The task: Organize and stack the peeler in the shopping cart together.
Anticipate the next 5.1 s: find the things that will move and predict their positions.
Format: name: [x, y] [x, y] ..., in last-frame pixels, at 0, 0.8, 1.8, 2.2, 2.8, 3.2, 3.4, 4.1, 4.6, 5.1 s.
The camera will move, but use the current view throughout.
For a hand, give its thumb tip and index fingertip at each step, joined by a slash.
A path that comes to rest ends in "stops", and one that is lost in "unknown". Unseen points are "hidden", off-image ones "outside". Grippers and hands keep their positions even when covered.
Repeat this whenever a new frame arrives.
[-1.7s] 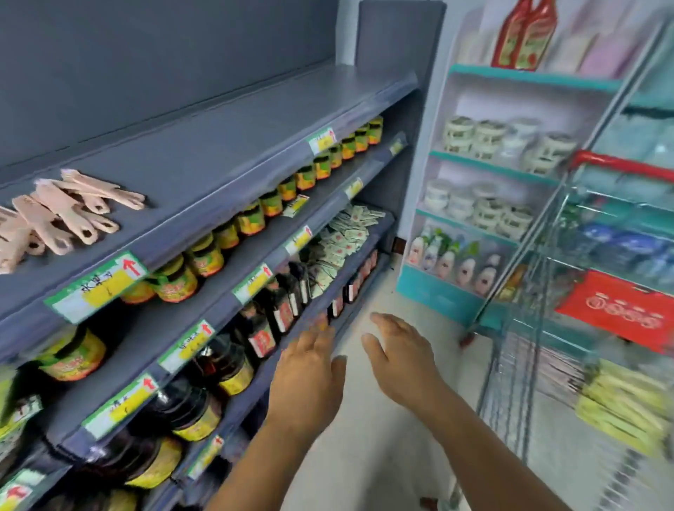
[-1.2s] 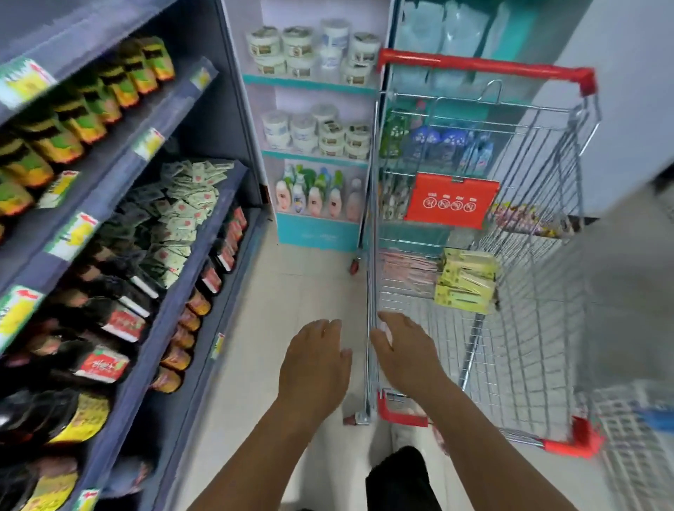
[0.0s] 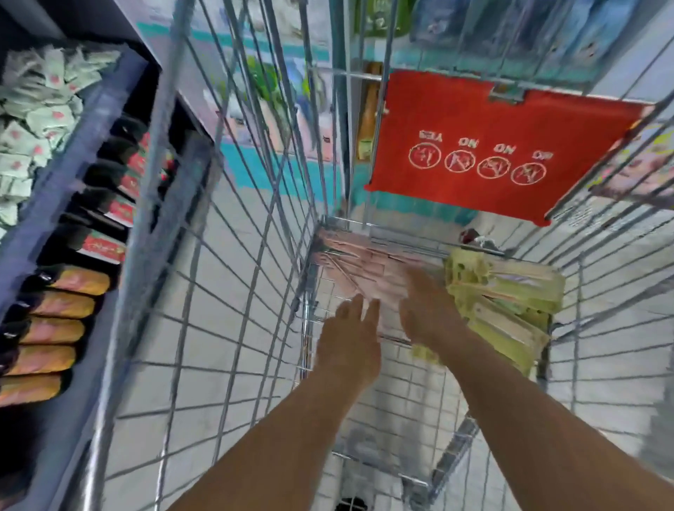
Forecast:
pink sheathed peeler knife: [337, 276] [321, 287] [325, 284] [326, 295] hidden hidden hidden hidden hidden hidden
pink sheathed peeler knives: [369, 274] [353, 291] [351, 280] [363, 294] hidden hidden hidden hidden hidden hidden
left hand: [371, 330]/[375, 285] [349, 324]/[337, 301] [330, 339]/[310, 297] [323, 372]/[302, 311] unknown
right hand: [407, 300]/[401, 265] [366, 310]/[374, 291] [380, 314]/[380, 278] [381, 357]/[382, 305] unknown

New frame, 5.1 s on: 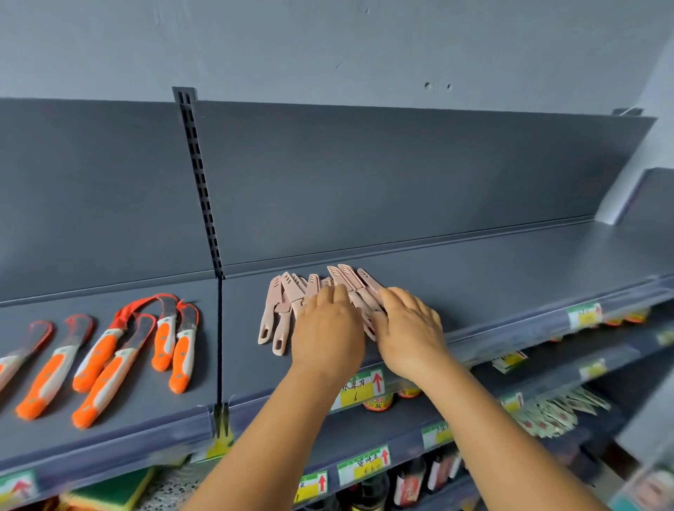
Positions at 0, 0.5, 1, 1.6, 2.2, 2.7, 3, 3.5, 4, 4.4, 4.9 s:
left hand: [352, 303]/[344, 279] [501, 504]/[484, 450] outside outside outside outside outside outside outside outside outside
right hand: [373, 303]/[375, 281] [534, 505]/[540, 454] outside outside outside outside outside outside outside outside outside

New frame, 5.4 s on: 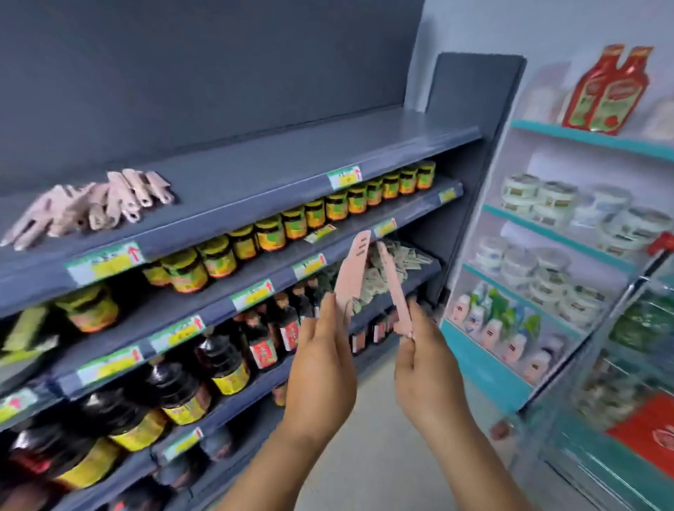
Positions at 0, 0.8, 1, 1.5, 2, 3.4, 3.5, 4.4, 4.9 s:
pink sheathed peeler knives: [352, 272] outside [3, 164] [63, 181] [46, 168] hidden hidden hidden hidden
pink sheathed peeler knife: [395, 290] [51, 176] [61, 159] [97, 171] [72, 164] hidden hidden hidden hidden
left hand: [346, 323]/[333, 281] outside [21, 218]/[6, 156] [78, 215]/[73, 205] [54, 174]/[56, 165] outside/[438, 502] outside outside outside
right hand: [405, 333]/[407, 293] [78, 210]/[61, 172] [84, 194]/[76, 150] [112, 204]/[107, 172] [74, 169]/[78, 145] outside outside outside outside

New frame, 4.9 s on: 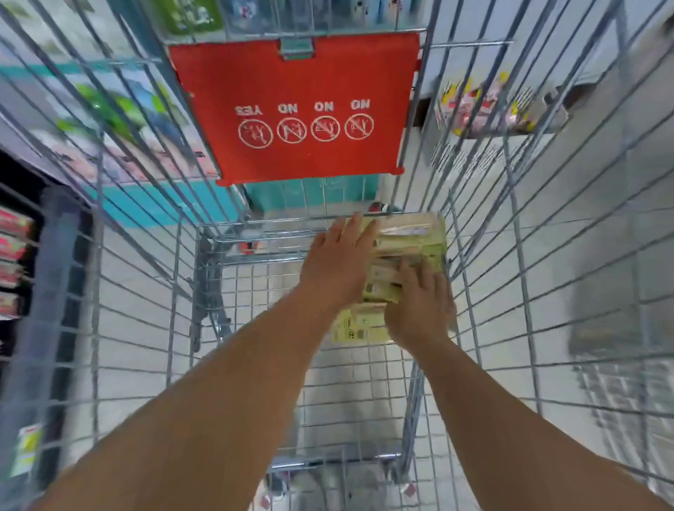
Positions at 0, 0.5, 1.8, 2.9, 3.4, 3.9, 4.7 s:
yellow carded peeler packs: [381, 269] [359, 285] [286, 318] [281, 356] [275, 365] [159, 408] hidden
yellow carded peeler packs: [361, 323] [346, 352] [328, 382] [360, 328] [351, 344] [294, 343] hidden
left hand: [349, 262]/[373, 208] [298, 332]/[310, 288] [288, 359]/[262, 322] [292, 398]/[260, 368] [288, 410]/[252, 375] [219, 461]/[136, 402] unknown
right hand: [399, 304]/[405, 258] [380, 359]/[360, 324] [345, 386]/[341, 355] [370, 343]/[387, 304] [367, 357]/[384, 321] [274, 389]/[319, 301] unknown

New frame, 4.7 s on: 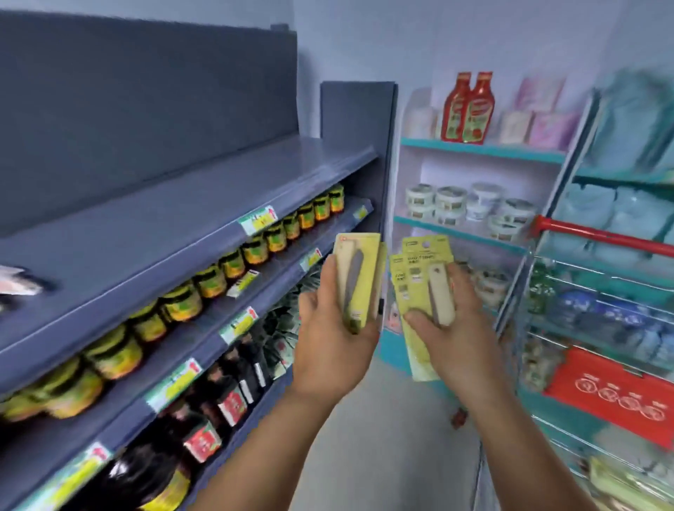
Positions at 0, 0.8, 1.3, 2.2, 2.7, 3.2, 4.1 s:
yellow carded peeler packs: [358, 279] [170, 157] [185, 176] [189, 193] stops
yellow carded peeler packs: [424, 300] [240, 168] [225, 183] stops
left hand: [378, 314]/[331, 250] [187, 186]/[165, 147] [200, 179]/[185, 179] [304, 202]/[298, 189] [429, 308]/[433, 287] [576, 390]/[588, 372] [626, 469]/[654, 460]
right hand: [408, 313]/[440, 262] [230, 169]/[243, 132] [216, 173]/[217, 166] [309, 190]/[324, 179] [443, 309]/[468, 311] [586, 406]/[613, 419] [651, 492]/outside

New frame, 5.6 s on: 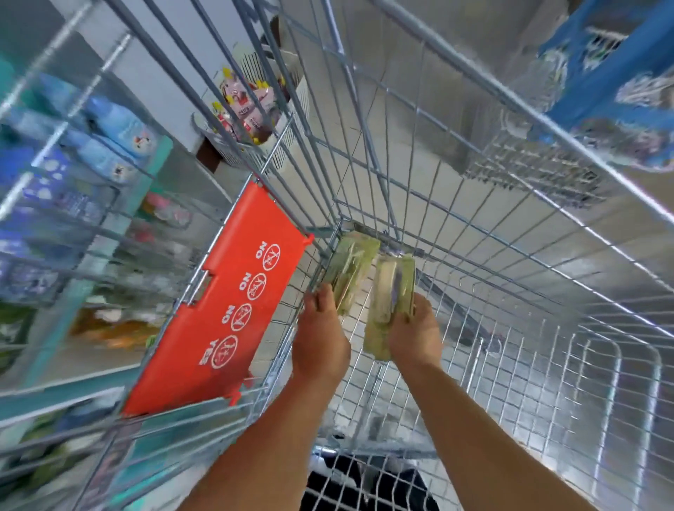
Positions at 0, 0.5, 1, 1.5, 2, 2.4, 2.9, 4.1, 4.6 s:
yellow-green carded peeler packs: [349, 269] [364, 297] hidden hidden hidden hidden hidden hidden hidden
yellow carded peeler packs: [391, 303] [437, 297] hidden hidden hidden hidden hidden hidden hidden
left hand: [326, 329]/[322, 279] [335, 390]/[326, 287] unknown
right hand: [409, 316]/[401, 299] [478, 299]/[464, 247] unknown

